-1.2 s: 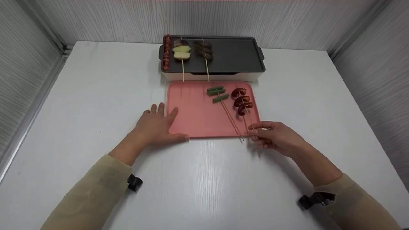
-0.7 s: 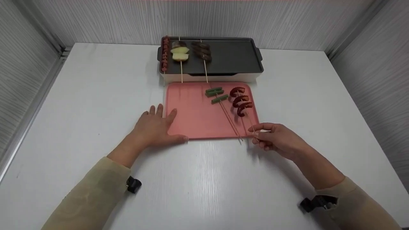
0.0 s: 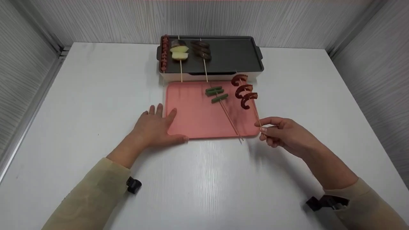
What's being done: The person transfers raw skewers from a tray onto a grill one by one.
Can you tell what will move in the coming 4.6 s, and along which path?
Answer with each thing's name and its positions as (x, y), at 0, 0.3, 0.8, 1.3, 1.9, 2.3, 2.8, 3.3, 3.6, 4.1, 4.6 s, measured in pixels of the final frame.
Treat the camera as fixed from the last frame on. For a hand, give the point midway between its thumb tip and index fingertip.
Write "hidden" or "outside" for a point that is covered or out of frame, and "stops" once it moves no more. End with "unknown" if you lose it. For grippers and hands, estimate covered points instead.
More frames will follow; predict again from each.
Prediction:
red octopus tentacle skewer: (247, 95) (254, 79) (259, 53) (253, 53) (249, 53) stops
right hand: (255, 125) (260, 112) (261, 85) (254, 74) (250, 74) (253, 73) (260, 80) (261, 102) (254, 112) (246, 120) (240, 123)

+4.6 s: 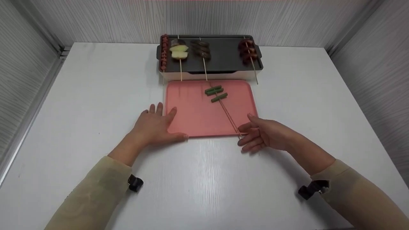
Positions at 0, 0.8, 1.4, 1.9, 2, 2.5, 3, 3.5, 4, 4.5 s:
green bean skewer: (219, 100) (219, 100) (219, 98) (224, 96) (226, 95) (235, 89) (236, 62) (229, 51) (224, 52) (224, 52)
right hand: (240, 121) (231, 126) (231, 127) (238, 128) (240, 128) (250, 126) (243, 100) (232, 79) (225, 71) (225, 74)

